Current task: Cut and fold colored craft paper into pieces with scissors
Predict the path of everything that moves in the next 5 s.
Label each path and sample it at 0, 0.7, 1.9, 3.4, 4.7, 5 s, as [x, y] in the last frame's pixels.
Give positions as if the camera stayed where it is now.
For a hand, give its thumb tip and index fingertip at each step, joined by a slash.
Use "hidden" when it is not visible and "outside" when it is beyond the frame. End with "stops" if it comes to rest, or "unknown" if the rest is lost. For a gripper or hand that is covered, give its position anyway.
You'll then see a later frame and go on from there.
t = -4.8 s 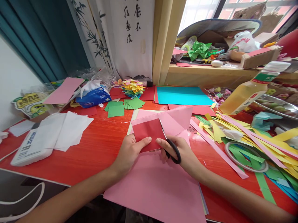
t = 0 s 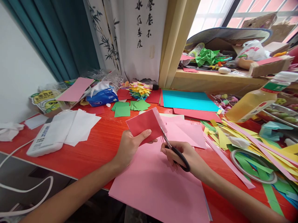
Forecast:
black-handled scissors: [174, 152] [173, 152] [174, 151] [177, 149] outside outside
red paper square: [145, 126] [146, 127] [150, 132] [155, 136] [285, 153] [281, 149]
short pink paper strip: [160, 120] [161, 122] [164, 126] [169, 129] hidden hidden
left hand: [152, 129]/[154, 137] [153, 133]/[156, 138] [156, 135]/[158, 141] [161, 139]/[163, 145] outside/[292, 164] [293, 161]/[291, 157]
right hand: [163, 148]/[169, 158] [162, 147]/[165, 158] [162, 145]/[167, 158] [161, 143]/[171, 158] outside outside

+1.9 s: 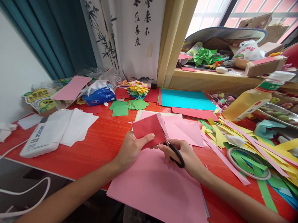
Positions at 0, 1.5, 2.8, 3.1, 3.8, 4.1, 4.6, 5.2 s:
black-handled scissors: [172, 150] [175, 148] outside outside outside outside outside outside
red paper square: [149, 131] [154, 135] [279, 151] [275, 146] [269, 147] [267, 147] [257, 137] [223, 125]
short pink paper strip: [162, 125] [167, 128] hidden hidden hidden hidden outside outside
left hand: [154, 134]/[157, 140] [160, 139]/[161, 144] [295, 164]/[286, 161] [286, 158]/[285, 154] unknown
right hand: [161, 144]/[165, 157] [160, 143]/[169, 157] outside outside/[297, 171] outside/[295, 171] [297, 161]/[294, 173] [291, 159]/[278, 167] outside

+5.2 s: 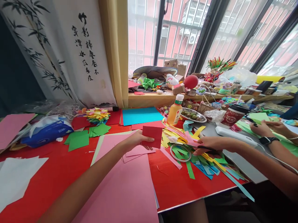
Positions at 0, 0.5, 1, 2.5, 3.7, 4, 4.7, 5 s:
black-handled scissors: [209, 151] [207, 144] [197, 135] hidden [154, 177] stops
red paper square: [152, 136] [127, 135] [112, 141] [115, 145] [118, 146] [119, 147] [119, 146] [115, 152]
short pink paper strip: [190, 139] [189, 141] [176, 147] stops
left hand: [156, 140]/[157, 139] [132, 138]/[132, 141] [119, 143]/[120, 148] [122, 146]/[124, 149] [121, 157]/[120, 135] [121, 157]/[121, 136] [121, 154]/[120, 135] [117, 145]/[115, 134]
right hand: [197, 154]/[204, 153] [206, 147]/[204, 138] [203, 132]/[198, 131] [141, 167]/[140, 160] [127, 148]/[129, 148] [126, 147]/[126, 147] [132, 139]/[124, 144] [126, 150]/[123, 147]

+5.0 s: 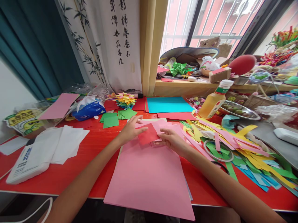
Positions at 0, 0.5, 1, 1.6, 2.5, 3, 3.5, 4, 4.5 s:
red paper square: [147, 134] [140, 133] [139, 133] stops
stack of small pink paper squares: [158, 127] [159, 125] [155, 126] [156, 128] [102, 139] stops
stack of pink paper rectangles: [173, 130] [173, 130] [173, 130] [173, 130] [173, 130] [165, 135] [164, 133] [169, 123] [169, 123]
left hand: [148, 128]/[145, 117] [135, 123]/[136, 124] [151, 126]/[152, 125] [152, 130]/[154, 120] [98, 137]/[96, 130] [159, 137]/[152, 129] [160, 131]/[161, 126] [156, 121]/[159, 115] [158, 126]/[162, 113]
right hand: [157, 134]/[153, 131] [164, 127]/[160, 123] [163, 127]/[158, 125] [161, 130]/[161, 118] unknown

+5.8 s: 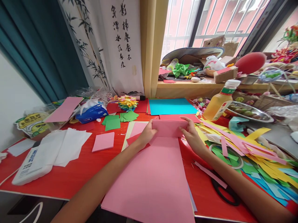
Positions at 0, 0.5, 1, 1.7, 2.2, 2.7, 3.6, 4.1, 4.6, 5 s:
red paper square: [136, 142] [136, 142] [136, 142] [139, 144] [151, 136] [154, 138] [154, 141] [155, 139] stops
stack of pink paper rectangles: [169, 128] [169, 128] [168, 128] [169, 127] [167, 135] [168, 137] [166, 139] [167, 137] stops
left hand: [160, 130]/[161, 123] [158, 132]/[160, 121] [158, 131]/[160, 121] [141, 142]/[136, 136] [147, 127]/[150, 127] [149, 130]/[151, 131] [150, 134]/[150, 134] [146, 128]/[144, 127] [147, 135]/[144, 138] [148, 136]/[142, 139]

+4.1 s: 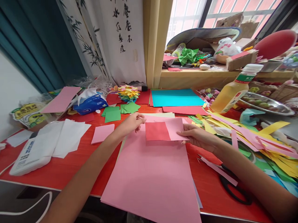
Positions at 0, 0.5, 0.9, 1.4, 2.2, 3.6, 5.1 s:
black-handled scissors: [230, 184] [230, 184] [230, 184] [230, 184] [230, 184] [230, 178] [176, 150]
red paper square: [157, 131] [158, 130] [158, 131] [159, 127] [163, 119] [152, 120] [142, 115]
stack of pink paper rectangles: [171, 129] [172, 128] [172, 129] [174, 124] [181, 112] [165, 112] [151, 105]
left hand: [148, 119]/[146, 118] [149, 127]/[146, 131] [150, 128]/[144, 131] [150, 124]/[147, 126] [152, 118]/[151, 120] [155, 122]/[157, 129] [146, 117]/[148, 122]
right hand: [177, 134]/[176, 130] [177, 133]/[173, 128] [178, 133]/[172, 127] [181, 124]/[178, 123] [181, 122]/[180, 126] [232, 183]/[225, 172] [168, 153]/[166, 139]

